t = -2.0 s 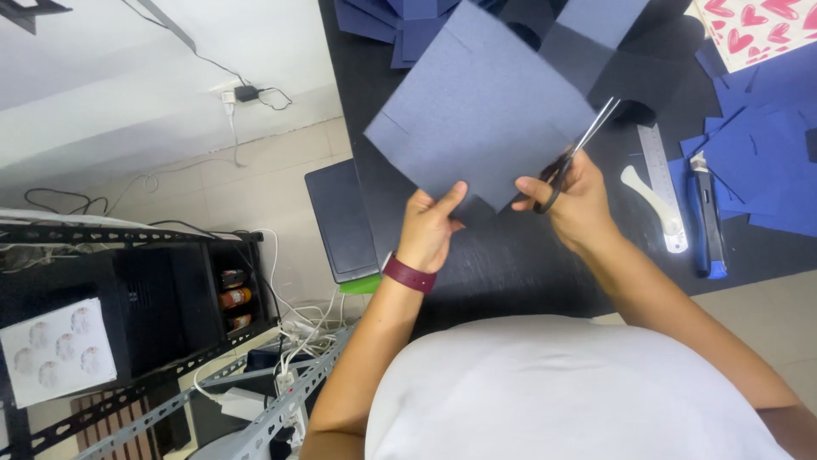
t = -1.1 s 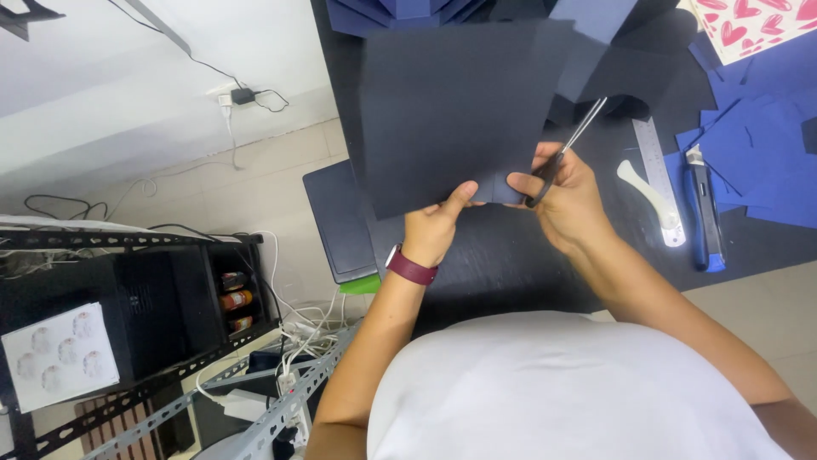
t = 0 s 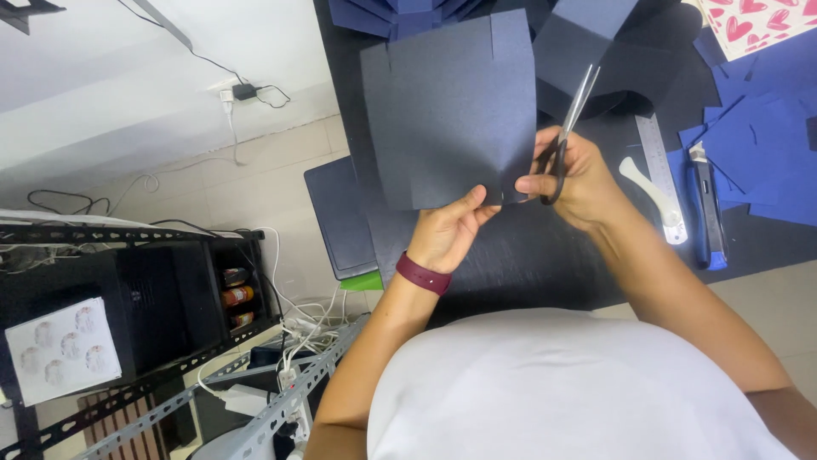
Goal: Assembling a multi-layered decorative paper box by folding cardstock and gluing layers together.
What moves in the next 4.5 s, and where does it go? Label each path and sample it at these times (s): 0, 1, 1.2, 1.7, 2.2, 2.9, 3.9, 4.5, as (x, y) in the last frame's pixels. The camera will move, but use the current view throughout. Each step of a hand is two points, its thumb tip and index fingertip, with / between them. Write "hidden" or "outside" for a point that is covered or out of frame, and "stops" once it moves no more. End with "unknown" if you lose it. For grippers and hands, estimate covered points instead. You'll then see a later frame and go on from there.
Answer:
dark blue-gray cardstock sheet with slits: (453, 115) (418, 125) (422, 120) (465, 184) (492, 188) (467, 203) (467, 205) (461, 210)
black-handled scissors: (562, 138) (565, 210) (574, 207) (574, 191) stops
left hand: (480, 199)/(476, 179) (449, 186)/(440, 177) (459, 184)/(458, 195) (491, 235)/(486, 224) (424, 188)/(405, 146) (451, 183)/(453, 154) (447, 186)/(447, 149) (442, 202)/(451, 173)
right hand: (518, 184)/(528, 150) (574, 239)/(572, 209) (592, 214)/(568, 171) (538, 161)/(534, 154) (528, 116)/(516, 99) (512, 162)/(506, 151) (487, 168)/(477, 138) (488, 195)/(470, 171)

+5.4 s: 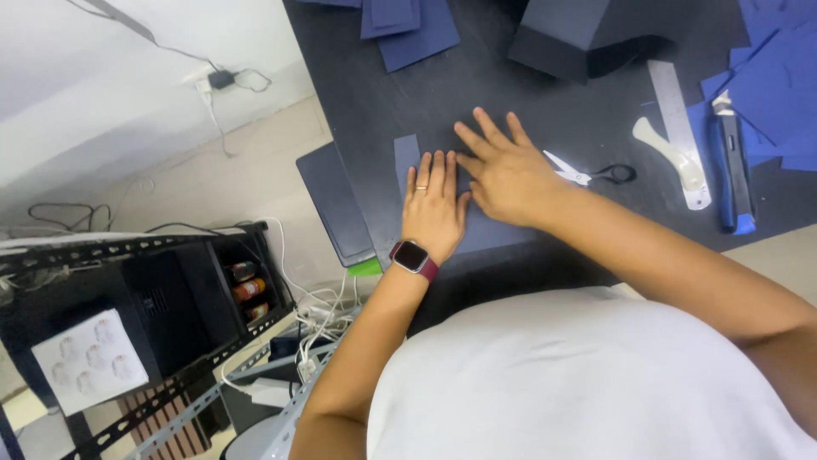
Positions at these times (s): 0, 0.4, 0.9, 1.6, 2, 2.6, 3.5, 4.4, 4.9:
dark blue-gray cardstock sheet with slits: (470, 204) (449, 170) (451, 167) (447, 166) (447, 166) (448, 162) (446, 160) (431, 158) (417, 154)
white bone folder: (673, 160) (677, 155) (596, 157) (509, 143) (524, 181) (532, 173) (538, 213) (509, 89) (507, 158)
left hand: (463, 194)/(452, 155) (463, 137)/(483, 136) (492, 163)/(479, 142) (488, 163)/(479, 131) (494, 165)/(488, 131) (501, 190)/(500, 165) (501, 193)/(502, 161) (466, 149)/(471, 123) (474, 185)/(474, 170)
right hand: (479, 187)/(462, 143) (662, 167)/(667, 140) (586, 163)/(580, 148) (504, 150)/(510, 153) (526, 187)/(525, 186) (506, 196)/(529, 165) (542, 222)/(537, 218) (497, 135)/(495, 95) (506, 170)/(500, 162)

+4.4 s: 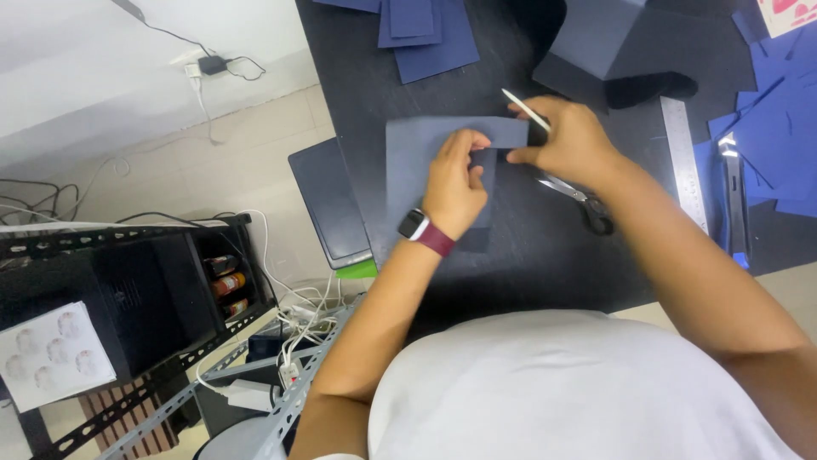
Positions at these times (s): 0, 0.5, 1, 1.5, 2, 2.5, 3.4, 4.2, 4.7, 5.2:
dark blue-gray cardstock sheet with slits: (442, 176) (427, 171) (426, 170) (426, 168) (427, 169) (426, 169) (427, 173) (446, 182) stops
white bone folder: (534, 118) (524, 186) (508, 162) (513, 168) (519, 164) (519, 187) (542, 181) (604, 148) stops
left hand: (479, 171)/(488, 146) (484, 206)/(485, 192) (487, 178)/(480, 168) (489, 179)/(484, 173) (488, 184)/(481, 172) (483, 182)/(491, 170) (493, 195)/(483, 169) (506, 243)/(513, 232) (489, 221)/(481, 197) (498, 215)/(476, 165)
right hand: (511, 158)/(512, 118) (516, 193)/(511, 185) (495, 175)/(506, 173) (498, 179)/(512, 161) (497, 180)/(518, 159) (518, 188)/(504, 181) (537, 173)/(533, 170) (498, 168)/(497, 108) (506, 149)/(496, 125) (502, 158)/(505, 167)

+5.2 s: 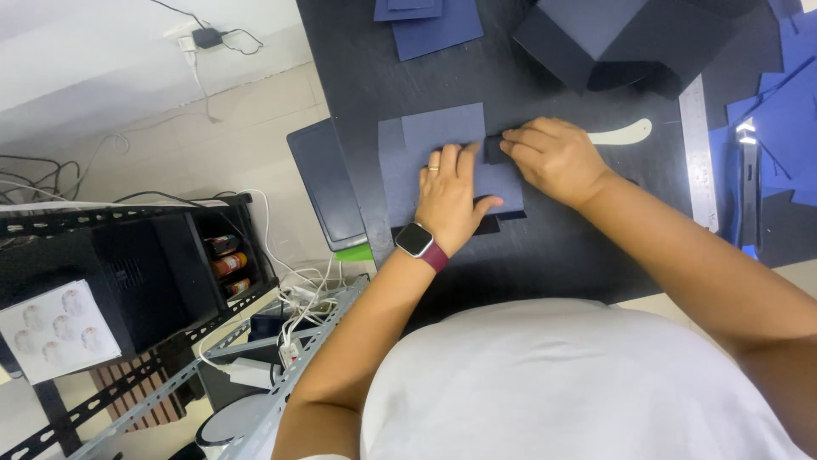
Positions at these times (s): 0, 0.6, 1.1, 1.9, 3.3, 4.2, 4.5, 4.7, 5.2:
dark blue-gray cardstock sheet with slits: (451, 169) (450, 167) (450, 164) (450, 172) (438, 170) (455, 189) (454, 193) (458, 194) (461, 196)
white bone folder: (608, 137) (608, 137) (608, 137) (601, 139) (556, 186) (602, 158) stops
left hand: (499, 203)/(478, 150) (498, 202)/(491, 144) (500, 199)/(493, 138) (519, 219)/(516, 188) (463, 211)/(470, 179) (444, 210)/(434, 167) (443, 211)/(427, 132) (439, 222)/(448, 156) (450, 212)/(450, 157)
right hand: (506, 143)/(509, 153) (523, 156)/(505, 152) (527, 170)/(506, 149) (599, 146)/(594, 133) (561, 193)/(555, 189) (481, 159)/(476, 139) (472, 180)/(457, 153) (474, 204)/(457, 166) (470, 212)/(455, 179)

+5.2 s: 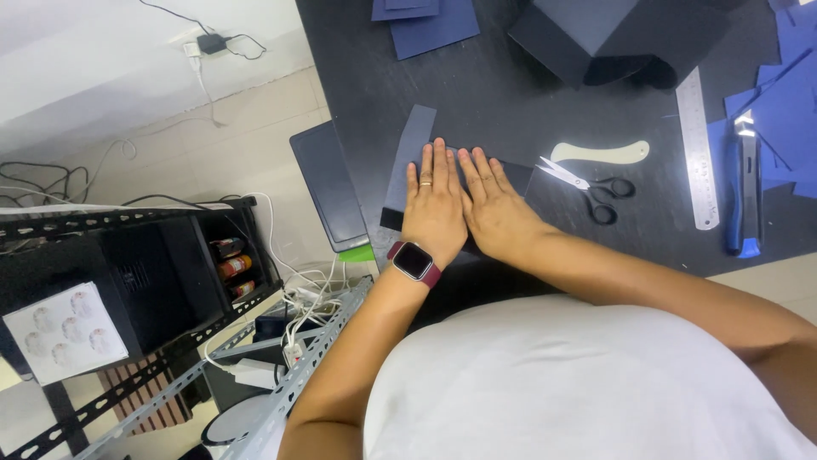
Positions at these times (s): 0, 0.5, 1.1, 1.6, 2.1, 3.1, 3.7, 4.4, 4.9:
dark blue-gray cardstock sheet with slits: (461, 194) (461, 197) (463, 193) (455, 196) (449, 191) (450, 191) (451, 193) (449, 167) (439, 174)
white bone folder: (600, 155) (600, 155) (600, 155) (592, 153) (479, 144) (497, 159) (533, 168) (587, 127) (587, 127)
left hand: (450, 210)/(449, 155) (457, 214)/(462, 166) (462, 212)/(464, 156) (481, 199)/(461, 158) (481, 200)/(460, 164) (482, 201)/(451, 177) (461, 180)/(423, 157) (474, 185)/(496, 190) (478, 186)/(486, 182)
right hand: (470, 210)/(455, 177) (478, 222)/(463, 196) (473, 228)/(476, 167) (624, 163)/(594, 139) (487, 155)/(471, 143) (497, 167)/(491, 165) (534, 178)/(532, 167) (530, 192)/(511, 184) (517, 198)/(510, 193)

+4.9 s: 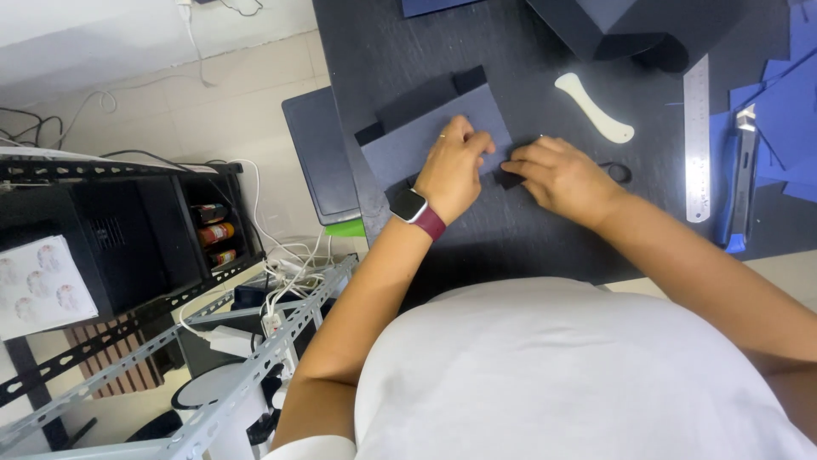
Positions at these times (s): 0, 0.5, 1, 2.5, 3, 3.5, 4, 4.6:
dark blue-gray cardstock sheet with slits: (438, 146) (436, 145) (435, 143) (433, 159) (433, 153) (434, 151) (432, 159) (438, 172)
white bone folder: (594, 110) (594, 110) (594, 110) (529, 150) (527, 153) (544, 138) (619, 118) (622, 119)
left hand: (477, 162)/(485, 158) (475, 165)/(477, 166) (468, 168)/(487, 170) (478, 172)/(486, 153) (478, 169)/(488, 141) (477, 170)/(488, 143) (464, 197)/(457, 187) (483, 204)/(465, 204)
right hand: (516, 176)/(509, 171) (501, 153)/(513, 153) (506, 155)/(517, 142) (506, 156)/(523, 149) (502, 162)/(523, 153) (522, 146)/(545, 143) (599, 114)/(609, 108) (506, 166)/(516, 164)

